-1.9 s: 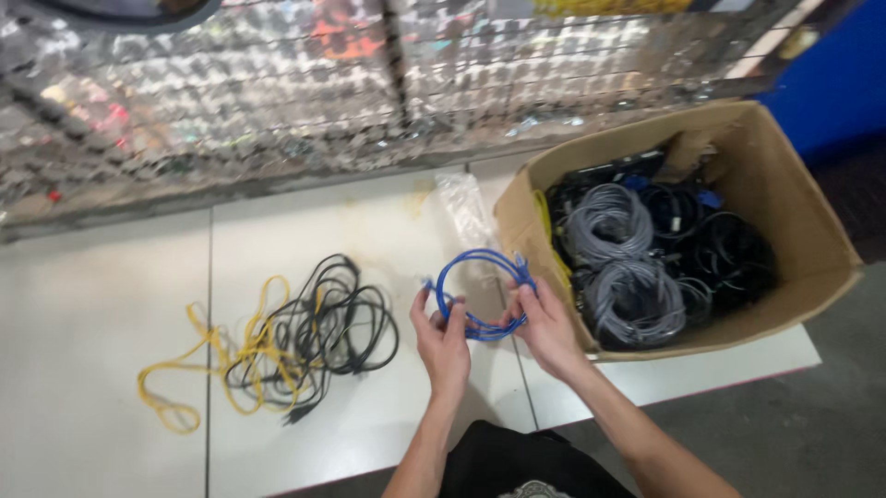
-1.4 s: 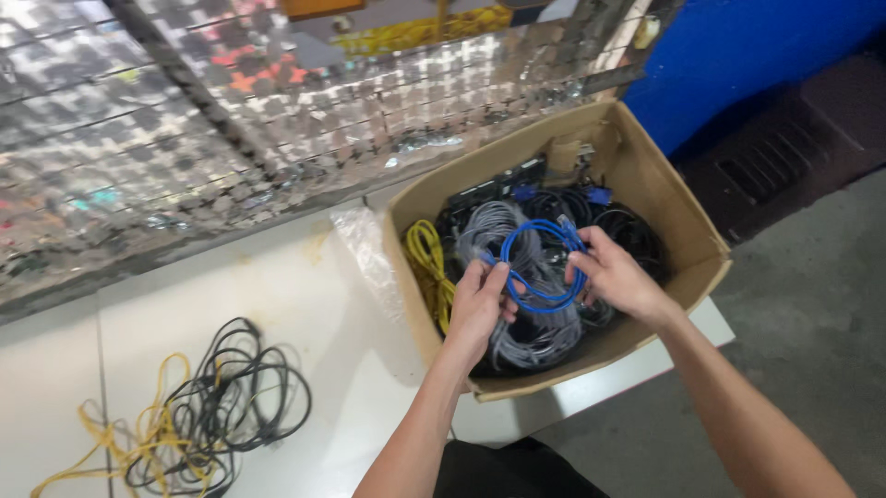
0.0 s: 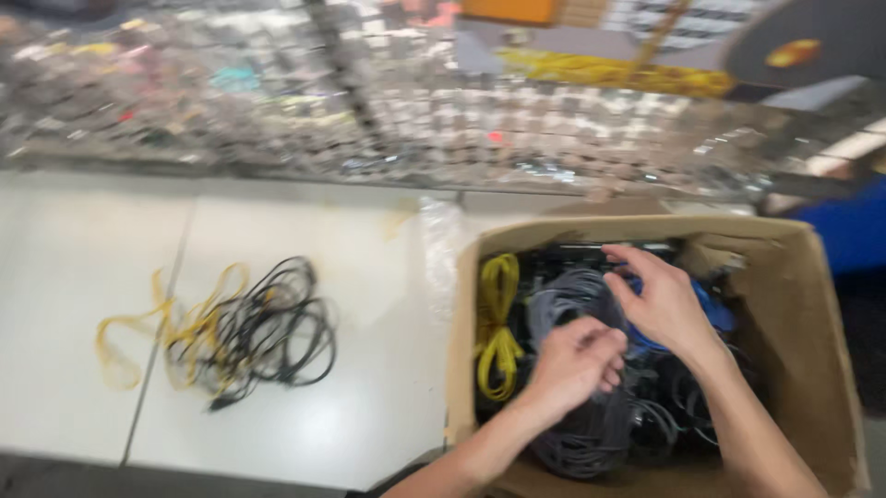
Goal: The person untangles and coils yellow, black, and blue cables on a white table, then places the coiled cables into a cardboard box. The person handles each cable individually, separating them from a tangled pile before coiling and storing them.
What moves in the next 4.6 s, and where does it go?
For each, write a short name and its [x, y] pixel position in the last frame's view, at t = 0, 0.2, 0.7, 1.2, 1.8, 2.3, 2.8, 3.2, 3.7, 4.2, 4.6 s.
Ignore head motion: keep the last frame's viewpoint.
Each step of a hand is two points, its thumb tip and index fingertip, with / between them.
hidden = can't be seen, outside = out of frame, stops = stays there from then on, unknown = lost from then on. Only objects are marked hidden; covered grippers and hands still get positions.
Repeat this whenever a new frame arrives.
long yellow cable: [177, 329] [177, 329] [177, 329] [210, 344] [276, 335] [284, 340] [236, 319] [226, 331] [249, 339] [253, 331] [219, 331]
thick black power cable: [293, 340] [293, 340] [295, 348] [332, 357] [376, 344] [351, 350] stops
thin black power cord: [235, 343] [235, 343] [235, 343] [270, 351] [320, 352] [307, 362] [305, 341] [348, 353] [338, 345] [343, 350] [345, 353]
left hand: [614, 337]/[616, 348] [405, 308]/[414, 314] [297, 391]/[295, 384] [246, 385]/[227, 356] [233, 353]/[224, 350] [258, 343]/[258, 344] [127, 283]/[136, 289] [62, 301]/[75, 314] [270, 352]/[260, 319] [198, 335]/[198, 335] [198, 337]/[200, 331]
right hand: [610, 279]/[610, 247] [479, 292]/[478, 263] [309, 362]/[323, 355] [363, 330]/[358, 341] [393, 340]/[424, 318] [283, 368]/[301, 343] [275, 367]/[275, 341] [374, 355]/[384, 344] [302, 389]/[304, 377] [400, 360]/[393, 354] [384, 359]/[384, 354]

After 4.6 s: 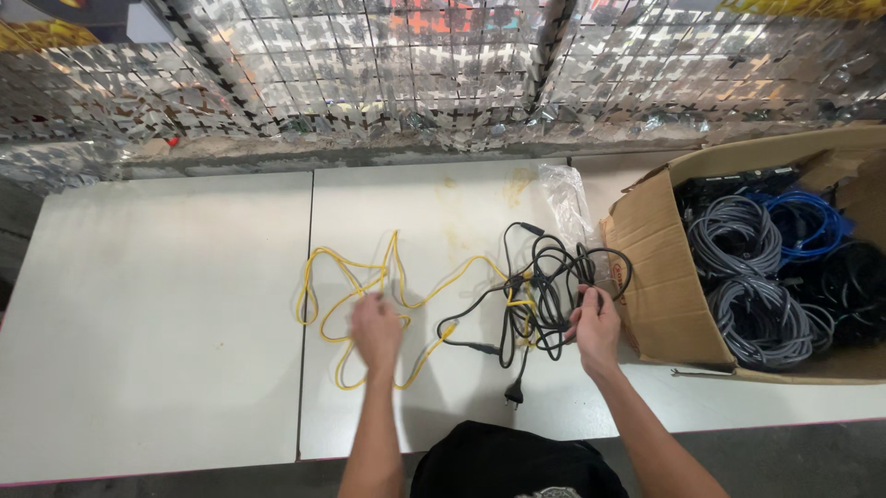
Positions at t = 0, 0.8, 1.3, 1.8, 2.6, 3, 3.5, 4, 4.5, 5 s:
long yellow cable: [381, 302] [365, 303] [378, 299] [377, 285] [371, 296] [357, 287] [359, 305] [363, 302] [363, 306] [355, 314]
thin black power cord: [509, 307] [512, 307] [515, 308] [496, 305] [488, 292] [476, 308] [476, 306] [483, 308] [483, 312] [479, 303]
left hand: [384, 301]/[380, 296] [490, 302]/[476, 275] [514, 314]/[514, 322] [370, 252]/[375, 257] [464, 295]/[462, 300] [371, 264]/[379, 269] [455, 300]/[455, 310] [411, 296]/[420, 302] [365, 324]/[366, 329] [423, 306]/[419, 298]
right hand: [592, 291]/[579, 292] [580, 304]/[605, 283] [519, 322]/[529, 297] [533, 338]/[550, 322] [458, 330]/[467, 314] [498, 327]/[493, 311] [459, 329]/[470, 322] [504, 344]/[498, 329] [491, 329]/[493, 318] [439, 304]/[434, 275]

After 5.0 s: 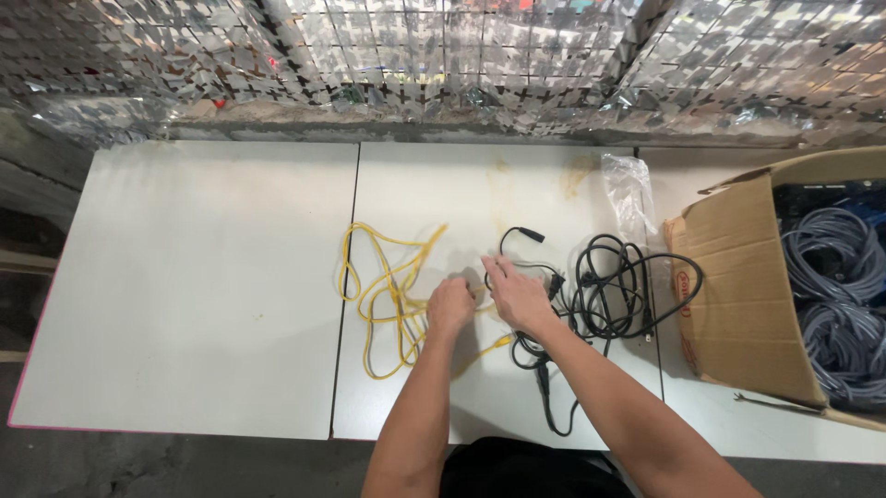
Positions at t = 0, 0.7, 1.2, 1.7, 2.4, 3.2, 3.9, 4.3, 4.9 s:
long yellow cable: [397, 293] [326, 306] [321, 299] [358, 317] [466, 297] [563, 336] [562, 352] [531, 343] [659, 323]
left hand: [472, 293]/[467, 284] [269, 299]/[265, 305] [397, 292]/[384, 272] [510, 320]/[513, 307] [600, 323]/[597, 300] [701, 372]/[694, 348] [664, 320]/[649, 296] [605, 344]/[603, 335] [605, 335]/[603, 329]
right hand: [492, 293]/[488, 262] [556, 311]/[563, 311] [560, 321]/[562, 311] [514, 304]/[513, 287] [622, 324]/[614, 340] [691, 311]/[678, 330] [661, 335]/[682, 340] [649, 329]/[657, 335] [642, 318]/[641, 323]

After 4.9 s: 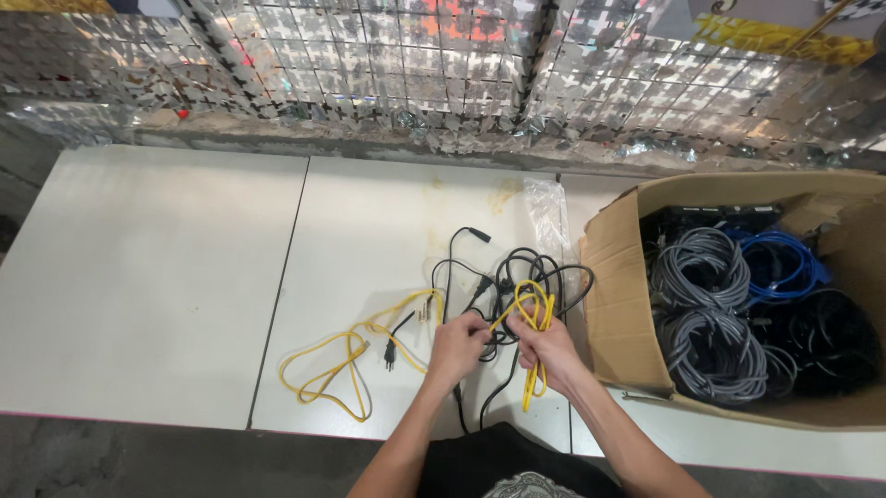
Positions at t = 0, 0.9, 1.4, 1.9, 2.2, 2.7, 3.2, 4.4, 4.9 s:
long yellow cable: [533, 321] [548, 333] [564, 336] [593, 310] [565, 303] [569, 269] [519, 305] [541, 323] [562, 307]
left hand: [487, 331]/[488, 327] [517, 346]/[517, 337] [460, 288]/[464, 286] [430, 305]/[434, 297] [478, 363]/[482, 360] [523, 382]/[526, 375] [460, 266]/[458, 268] [470, 314]/[452, 287] [507, 316]/[504, 307]
right hand: [515, 315]/[517, 320] [535, 319]/[533, 330] [544, 330]/[541, 346] [598, 282]/[590, 287] [566, 263]/[556, 280] [586, 223]/[575, 235] [496, 301]/[500, 303] [514, 314]/[518, 318] [528, 298]/[538, 290]

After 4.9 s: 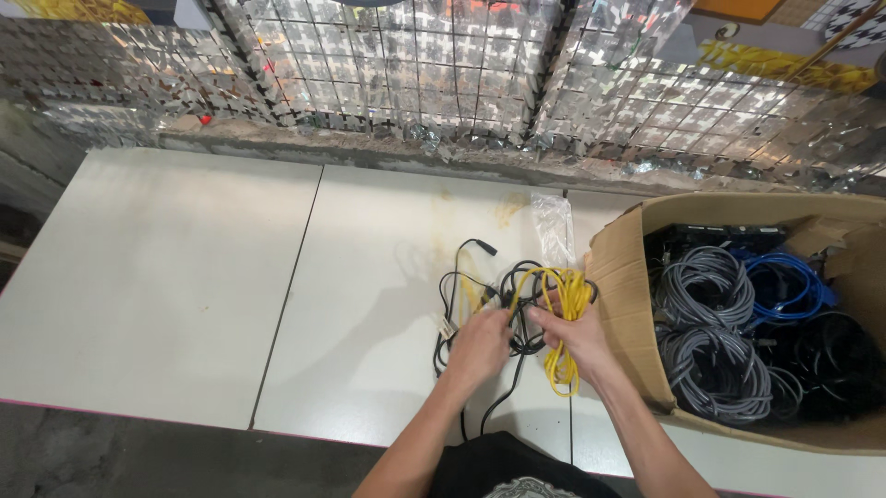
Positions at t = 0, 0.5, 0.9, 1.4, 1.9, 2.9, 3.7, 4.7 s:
long yellow cable: [563, 324] [595, 298] [590, 302] [587, 314] [567, 316] [573, 314] [594, 305] [558, 306]
left hand: [509, 331]/[506, 322] [509, 340]/[505, 332] [521, 341]/[529, 315] [498, 319]/[488, 299] [495, 313]/[492, 298] [494, 315]/[496, 305] [441, 289]/[444, 290] [495, 344]/[509, 319]
right hand: [531, 314]/[540, 306] [603, 269]/[589, 279] [601, 273]/[588, 280] [592, 286]/[579, 291] [558, 295]/[549, 299] [566, 298]/[557, 287] [589, 283]/[594, 277] [550, 283]/[551, 281]

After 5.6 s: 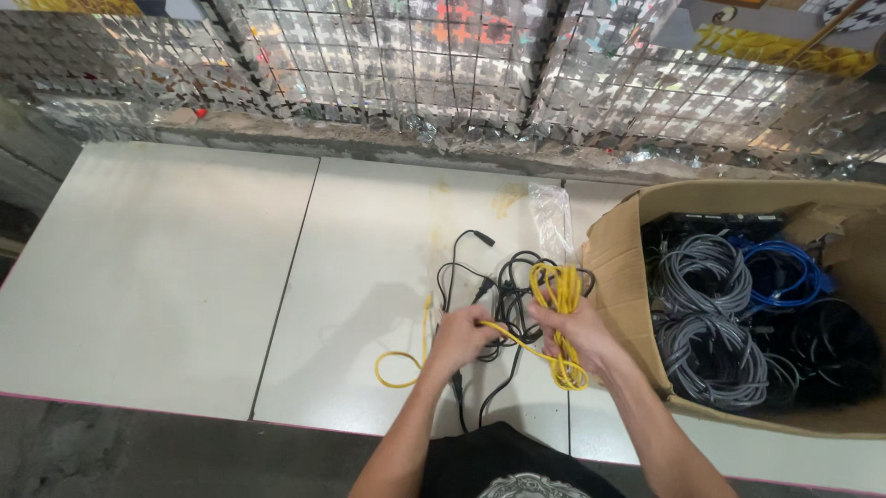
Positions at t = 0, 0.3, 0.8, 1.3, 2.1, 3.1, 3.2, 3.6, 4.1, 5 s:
long yellow cable: [559, 321] [521, 351] [505, 335] [517, 342] [489, 348] [504, 294] [518, 275] [517, 275] [495, 301] [526, 360]
left hand: [500, 333]/[492, 327] [492, 313]/[483, 306] [517, 329]/[511, 292] [508, 327]/[501, 287] [490, 287]/[493, 284] [523, 326]/[525, 338] [523, 320]/[529, 334] [530, 334]/[543, 348] [501, 310]/[488, 270] [495, 380]/[495, 337]
right hand: [531, 311]/[535, 306] [497, 363]/[500, 333] [509, 339]/[518, 330] [504, 349]/[502, 349] [509, 362]/[509, 345] [525, 318]/[529, 277] [522, 301]/[540, 266] [516, 295]/[537, 255] [498, 325]/[506, 278] [510, 316]/[506, 343]

